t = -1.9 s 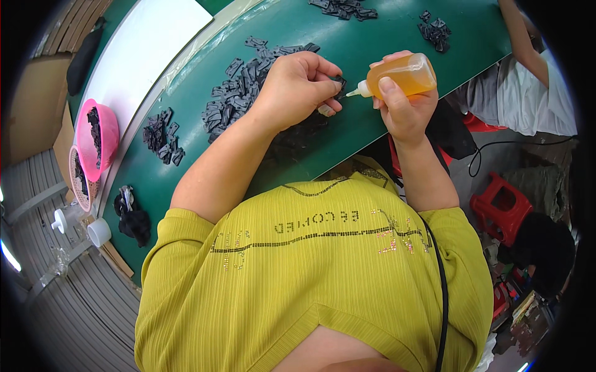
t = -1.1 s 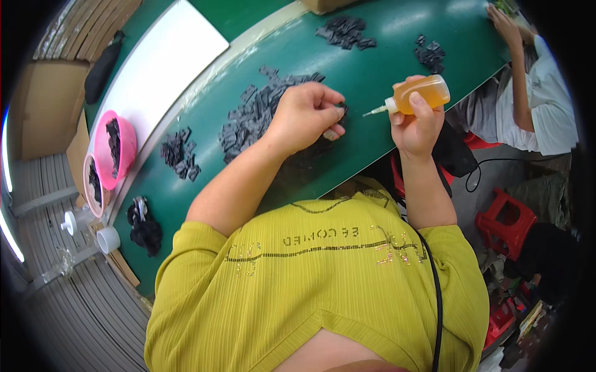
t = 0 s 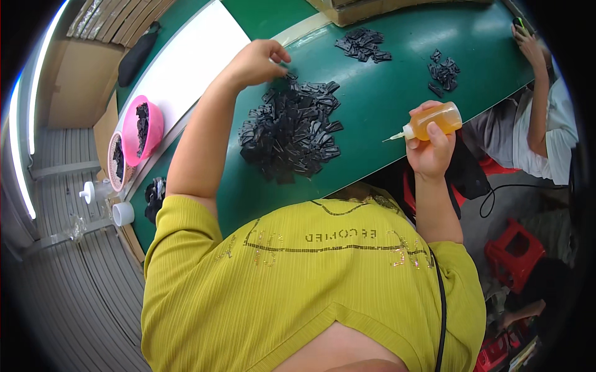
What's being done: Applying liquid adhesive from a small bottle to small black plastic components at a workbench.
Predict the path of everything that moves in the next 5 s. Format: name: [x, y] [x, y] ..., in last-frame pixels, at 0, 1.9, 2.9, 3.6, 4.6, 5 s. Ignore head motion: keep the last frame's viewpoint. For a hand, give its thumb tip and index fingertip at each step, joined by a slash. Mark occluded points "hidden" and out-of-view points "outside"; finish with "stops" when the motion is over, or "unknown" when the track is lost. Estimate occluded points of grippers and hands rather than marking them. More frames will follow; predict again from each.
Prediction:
squeeze bottle of amber glue: [434, 122] [412, 112] [401, 119] [442, 125] [413, 112] [405, 112]
small black plastic piece: [290, 74] [354, 126] [354, 125] [420, 78] hidden hidden
left hand: [287, 66]/[288, 57] [353, 128]/[355, 118] [351, 124]/[354, 116] [419, 75]/[413, 72] [346, 122]/[349, 113] [350, 128]/[352, 119]
right hand: [431, 124]/[430, 105] [397, 110]/[406, 99] [385, 120]/[395, 101] [442, 128]/[439, 111] [402, 111]/[408, 95] [390, 111]/[398, 100]

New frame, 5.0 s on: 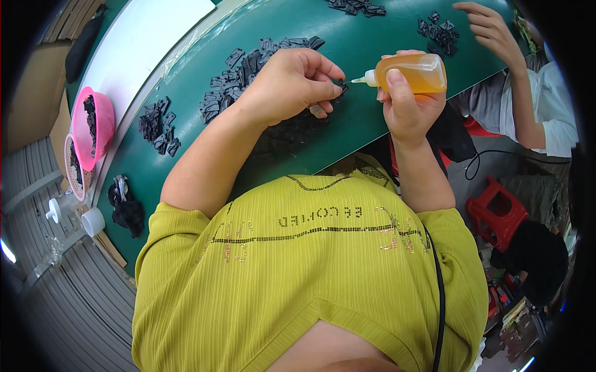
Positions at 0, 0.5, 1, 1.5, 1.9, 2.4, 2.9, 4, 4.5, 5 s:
squeeze bottle of amber glue: [409, 73] [408, 73] [422, 79] [403, 84] [398, 81] [450, 96] [446, 95] [412, 70] [406, 69] [419, 73]
small black plastic piece: [340, 88] [341, 90] [340, 88] [340, 87] [340, 87] [371, 64] hidden hidden hidden hidden
left hand: [338, 90]/[339, 78] [340, 91]/[339, 80] [339, 90]/[338, 79] [339, 87]/[338, 78] [339, 87]/[339, 77] [367, 63]/[367, 53] [325, 38]/[314, 24] [336, 87]/[331, 76] stops
right hand: [391, 71]/[400, 59] [388, 73]/[399, 57] [412, 77]/[416, 58] [383, 89]/[393, 65] [375, 89]/[387, 64] [454, 101]/[447, 79] [447, 100]/[442, 78] [396, 71]/[401, 49] [386, 70]/[396, 52] [400, 72]/[408, 54]

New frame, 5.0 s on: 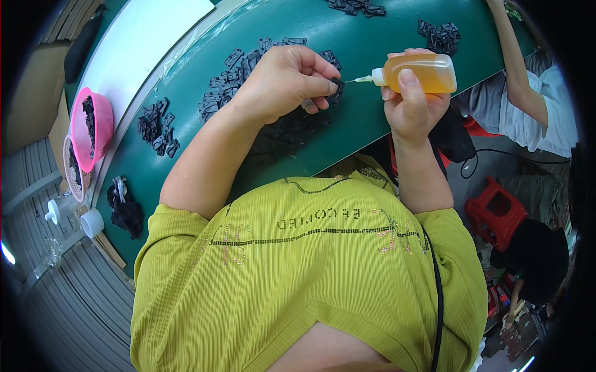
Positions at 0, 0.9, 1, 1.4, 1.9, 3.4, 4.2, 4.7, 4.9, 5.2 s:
squeeze bottle of amber glue: [418, 73] [398, 82] [415, 77] [453, 97] [453, 96] [414, 70] [402, 75] [414, 82] [402, 85] [399, 87]
small black plastic piece: [336, 88] [336, 86] [336, 85] [380, 56] hidden hidden hidden hidden hidden hidden
left hand: [334, 87]/[334, 79] [335, 83]/[334, 76] [334, 81]/[334, 74] [383, 51]/[380, 43] [276, 36]/[252, 37] [332, 97]/[327, 82] unknown
right hand: [400, 73]/[408, 54] [377, 87]/[390, 63] [396, 80]/[402, 58] [462, 103]/[443, 78] [457, 103]/[447, 78] [402, 69]/[405, 50] [377, 77]/[392, 55] [399, 82]/[407, 60] [385, 90]/[391, 65] [379, 94]/[388, 67]

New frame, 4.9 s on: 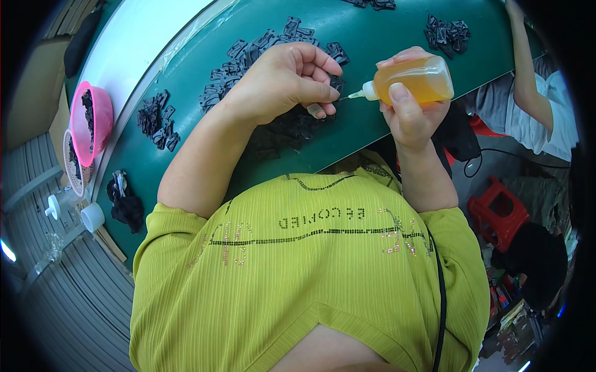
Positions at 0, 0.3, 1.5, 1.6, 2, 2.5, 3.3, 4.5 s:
squeeze bottle of amber glue: [412, 82] [408, 83] [440, 89] [439, 86] [436, 87] [438, 86] [418, 74] [411, 82]
small black plastic piece: hidden hidden hidden hidden [334, 53] [326, 50] [344, 80] [341, 82]
right hand: [393, 86]/[401, 60] [388, 90]/[398, 62] [436, 95]/[433, 68] [434, 93]/[431, 66] [428, 91]/[428, 67] [433, 88]/[430, 65] [397, 72]/[409, 54] [389, 85]/[401, 62]

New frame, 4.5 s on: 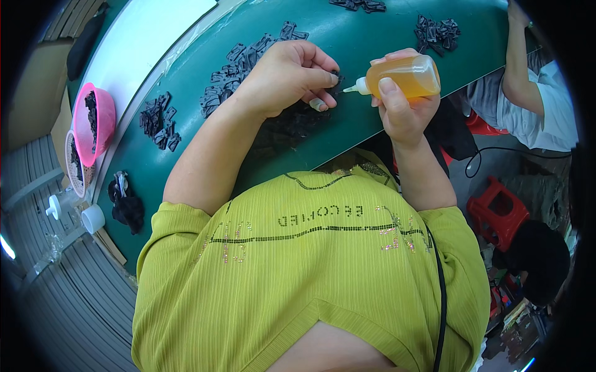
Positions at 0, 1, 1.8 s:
squeeze bottle of amber glue: [401, 78] [446, 102] [434, 84]
left hand: [336, 79]/[335, 71] [397, 32]/[391, 22] [317, 81]/[314, 75]
right hand: [380, 82]/[392, 60] [442, 108]/[441, 83] [431, 87]/[427, 65]

